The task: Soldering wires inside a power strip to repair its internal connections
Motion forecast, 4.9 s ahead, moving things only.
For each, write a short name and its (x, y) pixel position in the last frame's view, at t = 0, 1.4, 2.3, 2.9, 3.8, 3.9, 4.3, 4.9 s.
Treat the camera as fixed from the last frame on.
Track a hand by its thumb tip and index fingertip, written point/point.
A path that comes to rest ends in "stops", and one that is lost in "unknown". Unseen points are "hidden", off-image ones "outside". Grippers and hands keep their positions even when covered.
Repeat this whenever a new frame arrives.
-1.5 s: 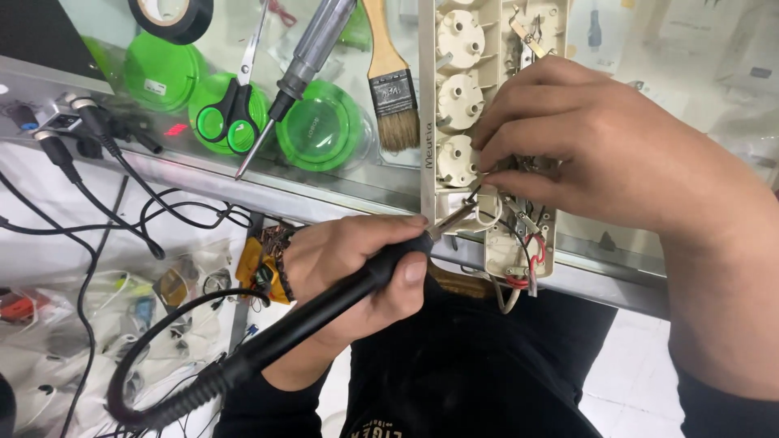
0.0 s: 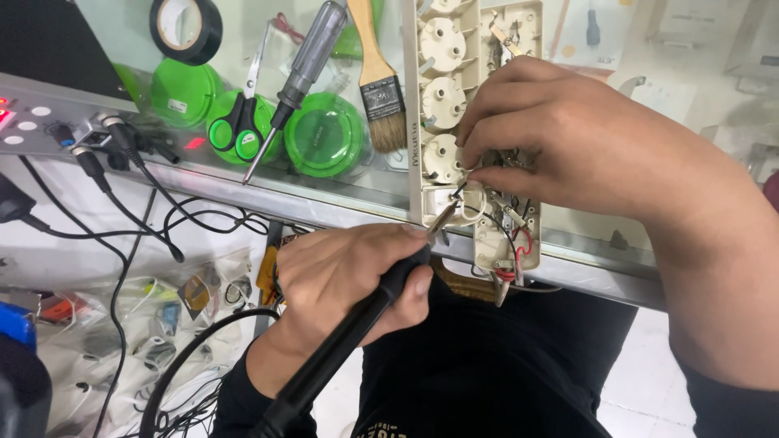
black soldering iron: (365, 314) (351, 308) (303, 215) (302, 233) (323, 290) (342, 293) (346, 287) (351, 287)
blue solder wire spool: hidden hidden (747, 248) (718, 255) (544, 213) (529, 210) (524, 202) (514, 195)
left hand: (425, 271)/(415, 236) (400, 286)/(389, 240) (293, 225)/(299, 179) (326, 219)/(332, 192) (354, 275)/(364, 253) (367, 281)/(370, 259) (374, 272)/(383, 246) (381, 269)/(389, 246)
right hand: (469, 181)/(469, 171) (470, 182)/(469, 173) outside (704, 243)/(698, 233) (516, 235)/(555, 241) (506, 242)/(521, 223) (512, 220)/(526, 206) (504, 212)/(511, 203)

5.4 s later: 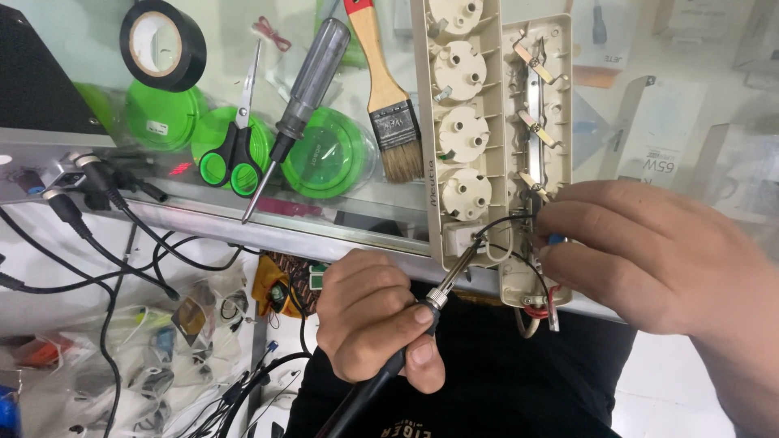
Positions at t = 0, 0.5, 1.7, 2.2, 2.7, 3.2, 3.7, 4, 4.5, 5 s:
black soldering iron: (389, 367) (395, 369) (393, 368) (395, 369) (394, 369) (395, 367) (394, 366) (395, 368) (389, 384) (380, 378)
left hand: (421, 341)/(428, 310) (425, 343)/(431, 313) (423, 341)/(430, 311) (426, 343)/(429, 313) (424, 340)/(429, 313) (427, 341)/(429, 313) (427, 341)/(429, 311) (425, 342)/(427, 313) (439, 353)/(443, 319) (420, 350)/(419, 320)
right hand: (549, 259)/(554, 252) (547, 258)/(555, 251) (539, 262)/(550, 249) (536, 258)/(537, 245) (537, 256)/(544, 245) (536, 249)/(540, 243) (536, 256)/(540, 246) (532, 257)/(534, 243) (549, 292)/(542, 248) (529, 245)/(530, 232)

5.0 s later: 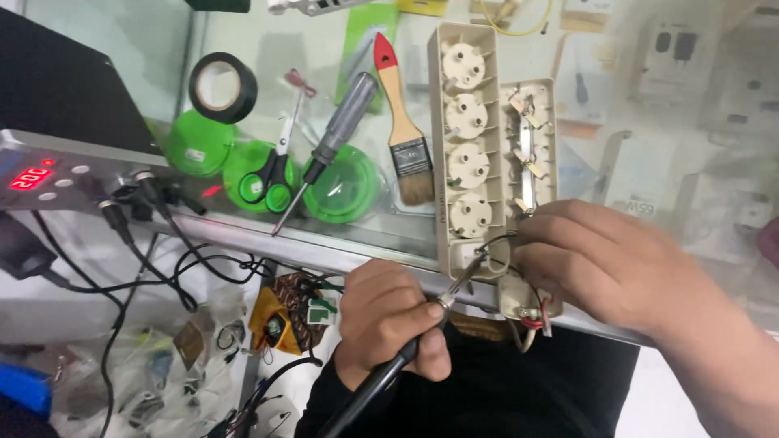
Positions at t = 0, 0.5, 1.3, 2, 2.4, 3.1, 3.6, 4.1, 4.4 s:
black soldering iron: (402, 358) (409, 352) stops
right hand: (525, 258)/(526, 244) (530, 264)/(523, 249) (527, 257)/(522, 247) (528, 257)/(521, 250) (523, 259)/(518, 252) stops

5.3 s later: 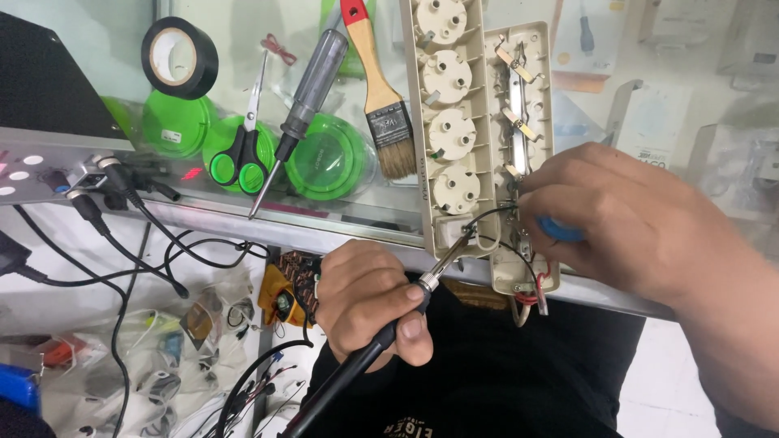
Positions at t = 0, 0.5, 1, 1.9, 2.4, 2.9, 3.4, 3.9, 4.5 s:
black soldering iron: (380, 342) (389, 361) (397, 357) (396, 343) (408, 344) (413, 347) (417, 349) (308, 262) (292, 236)
blue solder wire spool: (560, 227) (632, 130) (639, 132) (655, 136) stops
left hand: (414, 315)/(419, 291) (421, 332)/(422, 310) (431, 328)/(429, 299) (475, 299)/(456, 273) (481, 285)/(459, 271) (486, 296)/(466, 269) (491, 296)/(469, 272) (313, 268)/(315, 225) (300, 232)/(307, 216)
right hand: (527, 216)/(535, 204) (603, 141)/(631, 119) (545, 221)/(546, 142) (547, 229)/(557, 126) (547, 231)/(555, 129) (545, 240)/(554, 133) (546, 240)/(554, 134) (674, 124)/(656, 99) (607, 174)/(675, 85)

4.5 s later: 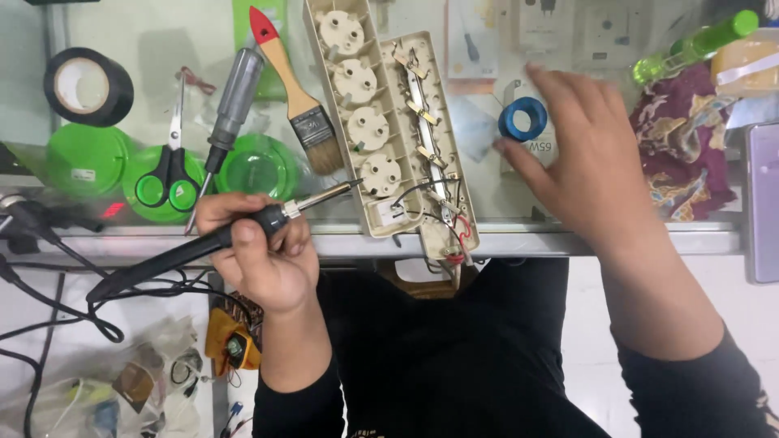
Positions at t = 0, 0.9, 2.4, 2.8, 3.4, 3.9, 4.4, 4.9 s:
black soldering iron: (237, 231) (302, 274) (238, 286) (362, 331) (359, 295) (363, 288) stops
blue solder wire spool: (523, 119) (466, 233) (512, 106) (499, 145) (501, 150) (500, 148) stops
left hand: (245, 224)/(250, 212) (363, 265)/(317, 235) (259, 274)/(249, 251) (381, 327)/(364, 323) (371, 312)/(358, 303) (379, 301)/(366, 293) stops
right hand: (501, 142)/(531, 66) (425, 228)/(432, 228) (482, 137)/(480, 144) (487, 158)/(457, 158) (489, 169)/(456, 161) (485, 164)/(455, 158) stops

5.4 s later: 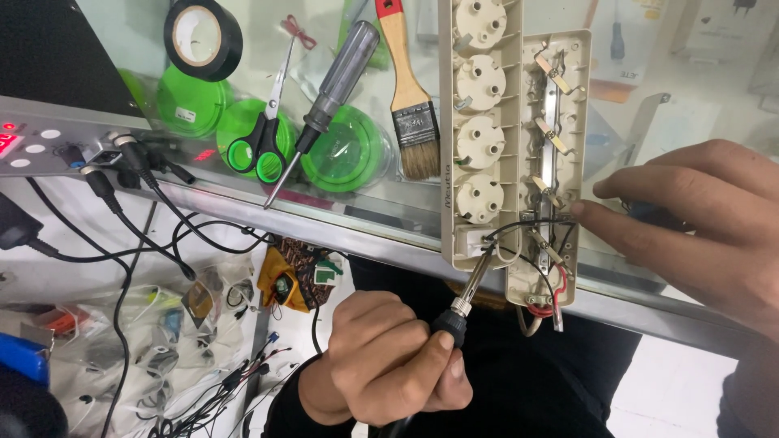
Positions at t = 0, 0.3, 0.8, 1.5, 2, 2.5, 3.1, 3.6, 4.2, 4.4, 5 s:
right hand: (627, 219)/(579, 204) (629, 220)/(579, 201) (616, 221)/(574, 204) (618, 227)/(572, 205) (611, 226)/(572, 207) (616, 227)/(572, 207) (618, 228)/(574, 204) (621, 229)/(568, 203) (613, 220)/(569, 200) stops

